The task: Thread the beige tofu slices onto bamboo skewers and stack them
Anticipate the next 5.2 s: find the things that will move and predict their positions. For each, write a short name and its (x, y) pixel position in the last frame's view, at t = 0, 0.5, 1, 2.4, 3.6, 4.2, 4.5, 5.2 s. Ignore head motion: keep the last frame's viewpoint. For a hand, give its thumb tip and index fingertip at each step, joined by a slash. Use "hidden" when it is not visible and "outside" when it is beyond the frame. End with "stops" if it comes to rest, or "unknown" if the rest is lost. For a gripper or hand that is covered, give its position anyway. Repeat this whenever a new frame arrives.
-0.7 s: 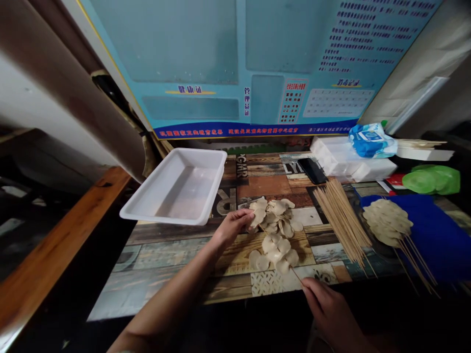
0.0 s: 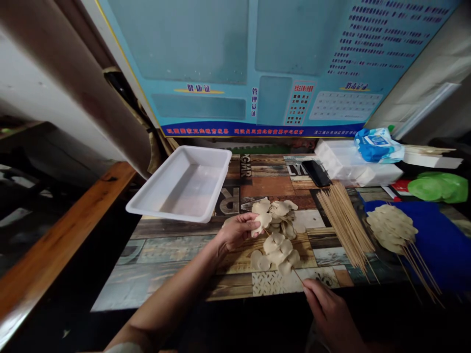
beige tofu slice: (263, 221) (270, 224) (270, 230) hidden hidden hidden hidden hidden
beige tofu slice: hidden hidden hidden hidden (262, 211) (267, 212) (270, 214) (270, 219)
left hand: (262, 224)/(263, 220) (268, 231)/(267, 217) (272, 237)/(271, 231) (265, 225)/(264, 220) (257, 206)/(258, 207) (261, 212)/(263, 209) (266, 216)/(266, 210) (266, 220)/(266, 215)
right hand: (310, 289)/(300, 286) (308, 287)/(299, 284) (307, 290)/(297, 290) (352, 241)/(357, 237) (309, 283)/(296, 275) (305, 287)/(291, 280) stops

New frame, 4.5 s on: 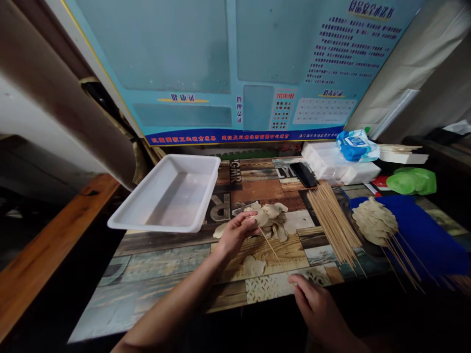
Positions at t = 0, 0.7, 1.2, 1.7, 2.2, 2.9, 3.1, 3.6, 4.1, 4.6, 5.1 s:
bamboo skewer with tofu slices: (274, 253) (273, 252) (281, 249) (282, 249) (275, 251) (276, 251) (277, 250) (278, 250) (280, 248) (284, 244) (280, 246)
beige tofu slice: hidden hidden hidden hidden (258, 215) (264, 218) (263, 217) (265, 221) (277, 233) hidden hidden
left hand: (256, 221)/(256, 214) (256, 225)/(256, 219) (266, 235)/(264, 227) (252, 214)/(252, 216) (255, 215)/(254, 213) (258, 219)/(259, 216) (258, 218)/(259, 215) (260, 222)/(260, 218) (274, 237)/(266, 216) (255, 221)/(257, 217) (250, 211)/(250, 213)
right hand: (298, 287)/(285, 282) (296, 288)/(286, 282) (301, 286)/(290, 284) (303, 288)/(292, 286) (297, 289)/(287, 287) (299, 288)/(288, 287) (300, 289)/(288, 286) (300, 287)/(289, 284) (302, 285)/(290, 283) (306, 285)/(296, 285) (304, 287)/(294, 286)

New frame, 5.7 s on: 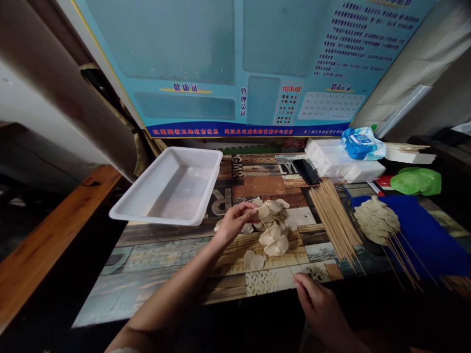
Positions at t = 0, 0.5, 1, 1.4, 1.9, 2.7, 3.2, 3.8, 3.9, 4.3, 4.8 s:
bamboo skewer with tofu slices: (277, 244) (277, 242) (279, 244) (279, 245) (279, 242) (278, 242) (279, 242) (287, 244) (286, 244) (281, 247) (279, 248)
beige tofu slice: (263, 212) (260, 210) (259, 217) (260, 220) (264, 220) (268, 224) (268, 226) hidden hidden hidden hidden
left hand: (257, 211)/(257, 210) (259, 215)/(257, 212) (258, 223)/(258, 220) (261, 229)/(261, 225) (263, 220)/(262, 219) (269, 225)/(266, 220) (271, 228)/(273, 227) (266, 224)/(262, 220) (261, 221)/(257, 218) (252, 211)/(249, 211) (255, 211)/(253, 211)
right hand: (302, 284)/(291, 281) (302, 282)/(291, 276) (308, 282)/(297, 273) (307, 280)/(296, 272) (309, 282)/(298, 273) (308, 281)/(297, 276) (305, 281)/(294, 279) (311, 279)/(300, 277) (311, 279)/(300, 277) (306, 282)/(296, 280) (303, 283)/(293, 281)

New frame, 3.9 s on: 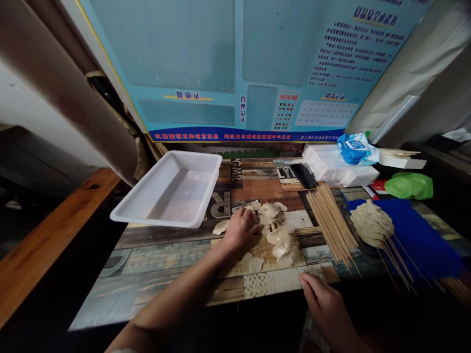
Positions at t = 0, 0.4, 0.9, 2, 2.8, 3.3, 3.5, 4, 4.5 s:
bamboo skewer with tofu slices: (283, 246) (278, 249) (276, 250) (278, 249) (385, 219) hidden hidden hidden hidden
bamboo skewer with tofu slices: hidden hidden hidden hidden hidden hidden hidden (304, 222) (298, 236)
beige tofu slice: hidden (256, 221) (260, 215) (266, 221) hidden hidden hidden hidden hidden
left hand: (259, 223)/(255, 220) (250, 214)/(247, 213) (253, 213)/(251, 214) (263, 224)/(261, 216) (265, 226)/(261, 220) (255, 220)/(252, 215) (251, 219)/(251, 215) (248, 211)/(253, 210) (249, 211)/(252, 212)
right hand: (307, 280)/(297, 278) (302, 283)/(292, 281) (300, 284)/(290, 282) (301, 282)/(291, 282) (402, 244)/(402, 247) (335, 237)/(339, 234) (332, 235)/(337, 233) (325, 254)/(318, 250) (316, 274)/(306, 273)

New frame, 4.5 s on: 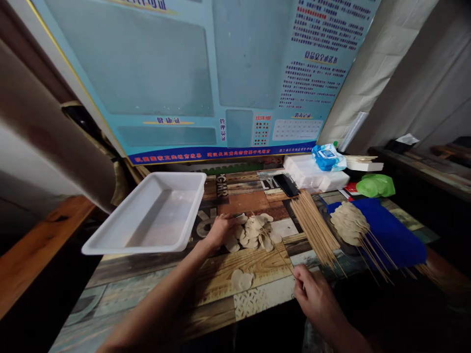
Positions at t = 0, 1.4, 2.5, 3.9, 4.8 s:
bamboo skewer with tofu slices: (283, 245) (261, 260) (266, 259) (261, 260) (260, 258)
beige tofu slice: (241, 220) (243, 230) (260, 253) hidden hidden
left hand: (236, 226)/(240, 226) (240, 231)/(239, 226) (254, 247)/(257, 240) (237, 225)/(238, 224) (248, 237)/(246, 226)
right hand: (303, 280)/(294, 281) (282, 296)/(272, 290) (284, 293)/(274, 289) (284, 295)/(274, 296) (285, 294)/(274, 293)

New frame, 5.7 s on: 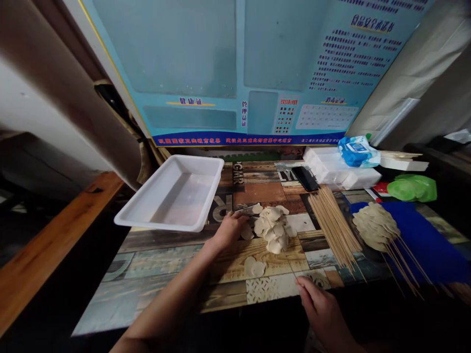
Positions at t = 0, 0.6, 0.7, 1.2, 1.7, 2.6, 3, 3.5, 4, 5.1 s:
bamboo skewer with tofu slices: (278, 242) (278, 243) (278, 242) (272, 245) (272, 246) (275, 242) (274, 244) (281, 253) (299, 245) (282, 249)
beige tofu slice: hidden hidden (255, 224) (255, 219) (262, 221) (264, 223) (270, 231) hidden hidden hidden
left hand: (243, 225)/(249, 222) (246, 228)/(246, 227) (247, 224)/(245, 224) (251, 216)/(250, 215) (254, 218)/(254, 217) (263, 228)/(261, 216) (267, 232)/(267, 227) (275, 239)/(276, 235) (274, 215)/(269, 215) (270, 217)/(270, 213)
right hand: (302, 287)/(293, 285) (303, 288)/(293, 286) (303, 288)/(293, 286) (299, 291)/(289, 287) (299, 291)/(290, 287) (301, 289)/(292, 281) (299, 290)/(290, 285) (303, 288)/(293, 285) (320, 285)/(309, 279) (311, 289)/(300, 283)

